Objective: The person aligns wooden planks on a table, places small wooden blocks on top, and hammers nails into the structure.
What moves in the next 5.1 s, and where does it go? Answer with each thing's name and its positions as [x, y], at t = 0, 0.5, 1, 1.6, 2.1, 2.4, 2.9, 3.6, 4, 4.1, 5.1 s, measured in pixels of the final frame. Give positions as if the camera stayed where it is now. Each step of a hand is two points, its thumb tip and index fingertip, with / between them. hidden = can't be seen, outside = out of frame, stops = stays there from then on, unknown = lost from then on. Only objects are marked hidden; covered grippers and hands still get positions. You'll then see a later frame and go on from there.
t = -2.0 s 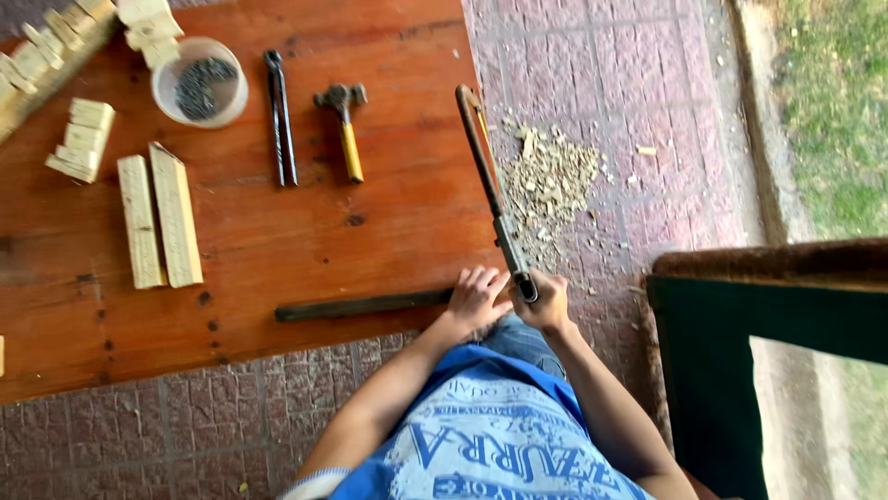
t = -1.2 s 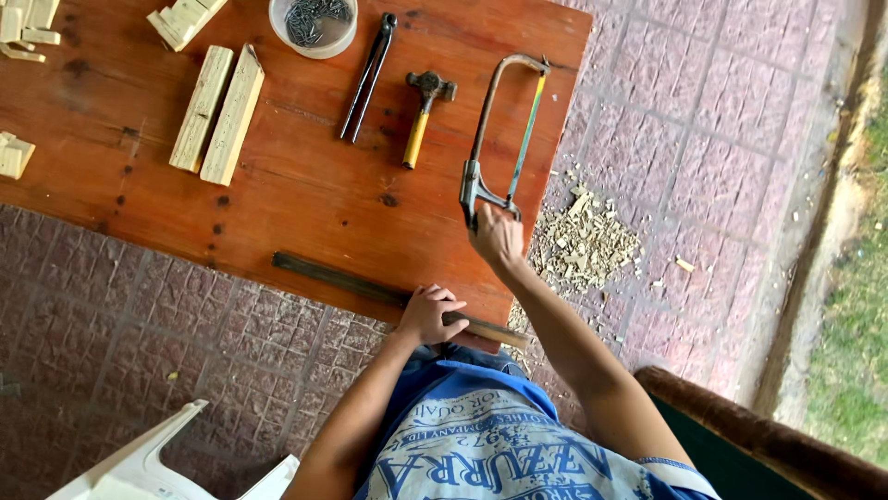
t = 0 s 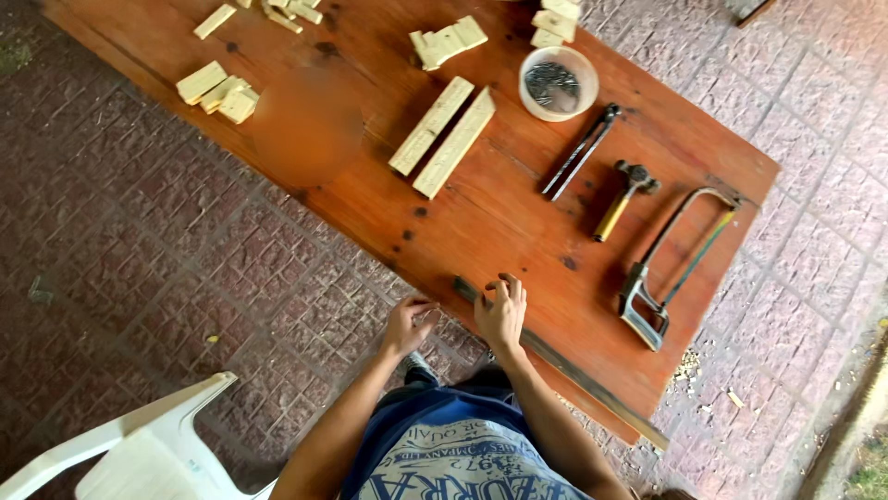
left hand: [442, 316]/[442, 308] [407, 221]/[406, 216] [411, 145]/[401, 137] [421, 145]/[416, 119] [420, 151]/[414, 125] [417, 155]/[412, 128] [416, 158]/[412, 130] [418, 156]/[410, 130] [374, 151]/[369, 143] [359, 148]/[355, 144] [184, 96]/[182, 91]
right hand: [484, 295]/[490, 291] [452, 219]/[458, 215] [438, 160]/[467, 164] [420, 157]/[458, 153] [419, 164]/[455, 153] [417, 167]/[452, 156] [417, 168]/[451, 156] [422, 163]/[453, 157] [410, 145]/[425, 135] [392, 138]/[406, 130] [216, 83]/[221, 60]

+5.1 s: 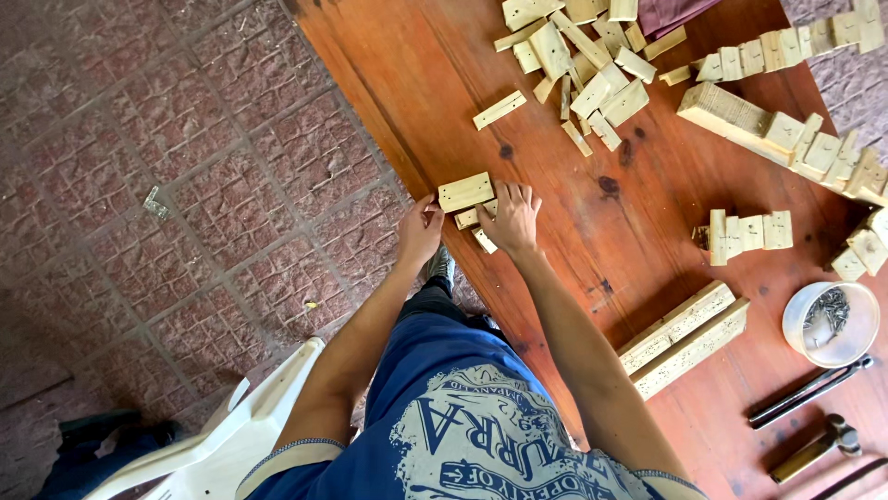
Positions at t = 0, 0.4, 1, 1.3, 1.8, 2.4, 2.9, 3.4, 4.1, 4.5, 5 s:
wooden plank with angled end: [690, 349] [690, 349] [690, 349] [690, 349] [690, 349] [690, 349] [697, 352] [704, 354] [711, 363] stops
small wooden block with holes: [465, 192] [494, 192] [661, 331] [693, 353] [742, 321] [745, 322] [746, 322] [751, 324] [769, 330] stops
left hand: [440, 211]/[433, 194] [466, 206]/[463, 189] [634, 316]/[641, 304] [669, 340]/[675, 329] [722, 314]/[722, 293] [727, 326]/[731, 292] [724, 329]/[733, 293] [723, 329]/[732, 299] [757, 341]/[768, 313] [799, 363]/[840, 349] [798, 368]/[835, 339]
right hand: [481, 210]/[494, 184] [511, 215]/[527, 191] [672, 365]/[688, 356] [702, 387]/[711, 375] [748, 360]/[756, 349] [737, 346]/[758, 350] [715, 341]/[754, 343] [716, 341]/[755, 342] [732, 355]/[755, 360] [805, 365]/[809, 365] [818, 313]/[826, 308]

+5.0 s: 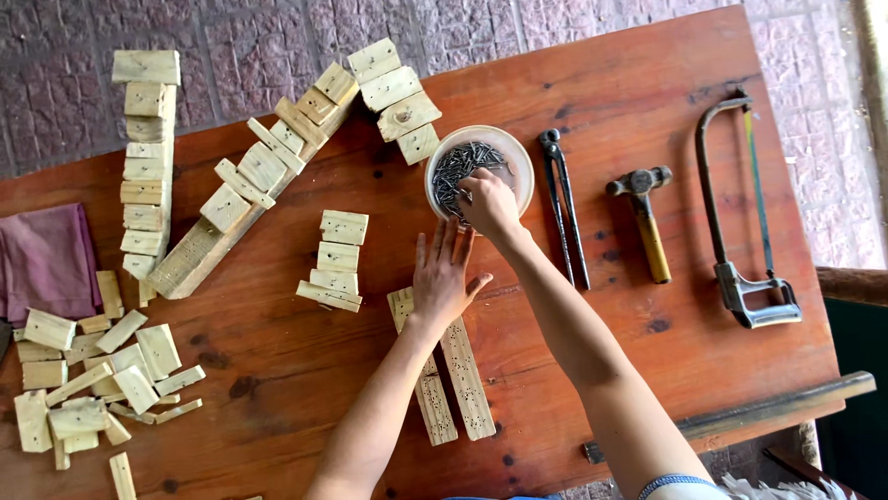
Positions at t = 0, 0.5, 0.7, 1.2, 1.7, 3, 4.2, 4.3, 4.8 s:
small metal nail: hidden hidden hidden [483, 320] [469, 322] [438, 309] hidden hidden hidden
left hand: [493, 275]/[471, 227] [488, 279]/[472, 230] [485, 285]/[468, 236] [436, 373]/[430, 359] [464, 357]/[442, 326] [467, 351]/[438, 318] [468, 353]/[446, 323] [474, 362]/[457, 334] [529, 430]/[527, 408]
right hand: [459, 200]/[457, 189] [466, 196]/[466, 190] [475, 192]/[475, 188] [489, 325]/[488, 319] [473, 324]/[474, 319] [443, 311]/[440, 309] [503, 381]/[495, 379] [517, 393]/[509, 390] [534, 414]/[528, 410]

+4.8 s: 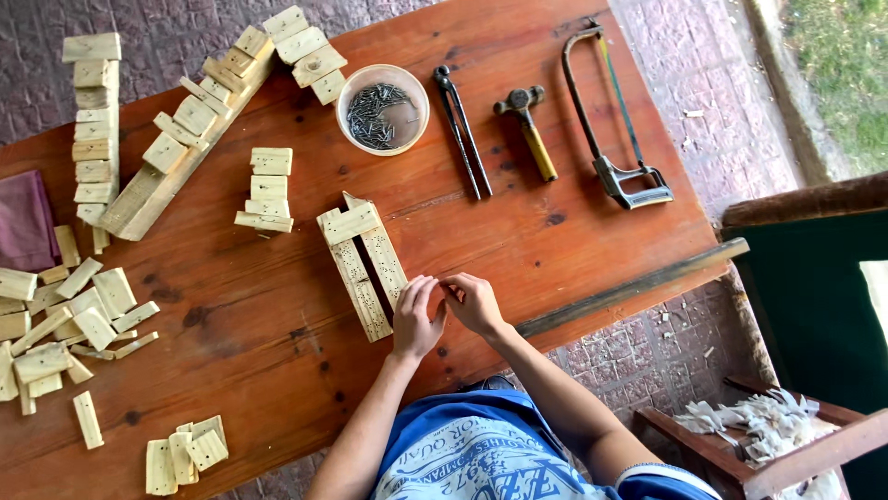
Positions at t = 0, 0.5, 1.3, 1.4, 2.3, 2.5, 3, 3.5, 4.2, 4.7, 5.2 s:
yellow-handled hammer: [530, 129] [530, 129] [530, 129] [530, 129] [525, 129] [532, 125] [543, 200] [434, 240] [399, 223] [391, 229] [386, 218]
left hand: [445, 301]/[438, 279] [439, 312]/[437, 299] [510, 273]/[508, 262] [517, 259]/[514, 249] [539, 180]/[532, 173] [540, 180]/[533, 173] [524, 215]/[522, 210] [379, 251]/[348, 233] [385, 250]/[345, 222] stops
right hand: [448, 289]/[442, 284] [442, 300]/[437, 292] [524, 267]/[520, 259] [532, 252]/[529, 245] [527, 158]/[538, 140] [535, 148]/[542, 136] [535, 230]/[544, 234] [443, 262]/[444, 260] [409, 250]/[414, 245] [403, 250]/[406, 240] [398, 243]/[398, 237]

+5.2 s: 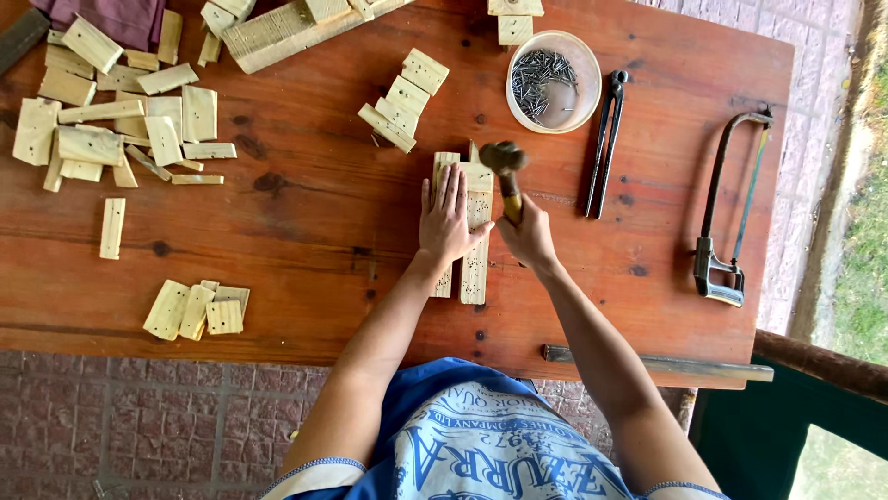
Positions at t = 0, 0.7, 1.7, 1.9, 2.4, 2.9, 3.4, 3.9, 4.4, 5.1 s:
yellow-handled hammer: [511, 192] [512, 208] [515, 187] [509, 215] [559, 285] [617, 275] [637, 246] [648, 201] stops
left hand: [493, 223]/[465, 173] [492, 223]/[465, 173] [491, 223]/[463, 173] [492, 224]/[465, 174] [507, 228]/[491, 178] [581, 267]/[584, 238] [599, 275]/[600, 251] [601, 274]/[601, 251] [574, 193]/[565, 171] [573, 187]/[562, 165]
right hand: [507, 220]/[509, 215] [514, 232]/[514, 227] [513, 219]/[515, 213] [508, 242]/[513, 236] [551, 310]/[551, 308] [610, 302]/[606, 283] [629, 271]/[634, 255] [636, 226]/[654, 217] [628, 196]/[642, 182] [538, 112]/[533, 107]

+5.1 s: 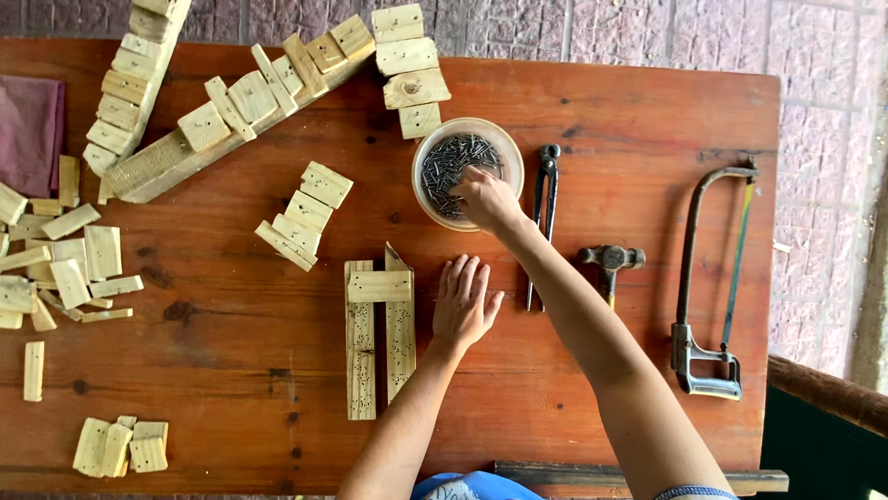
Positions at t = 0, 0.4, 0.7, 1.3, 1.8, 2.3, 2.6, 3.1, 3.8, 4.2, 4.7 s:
small metal nail: hidden [462, 202] [509, 294] [436, 337] [357, 289] [354, 286] [355, 290] [351, 293] hidden hidden hidden
left hand: [502, 290]/[486, 266] [502, 292]/[486, 269] [494, 298]/[492, 281] [352, 331]/[343, 318] [348, 314]/[334, 286] [345, 309]/[334, 288] [345, 310]/[333, 289] [345, 312]/[332, 291] [343, 348]/[333, 325] [456, 418]/[458, 401] [548, 393]/[552, 379]
right hand: [459, 203]/[454, 198] [461, 211]/[463, 207] [509, 300]/[508, 286] [436, 336]/[438, 329] [363, 291]/[361, 285] [362, 285]/[357, 282] [362, 292]/[357, 289] [356, 298]/[351, 297] [398, 370]/[394, 364] [473, 394]/[470, 389] [558, 404]/[558, 397]

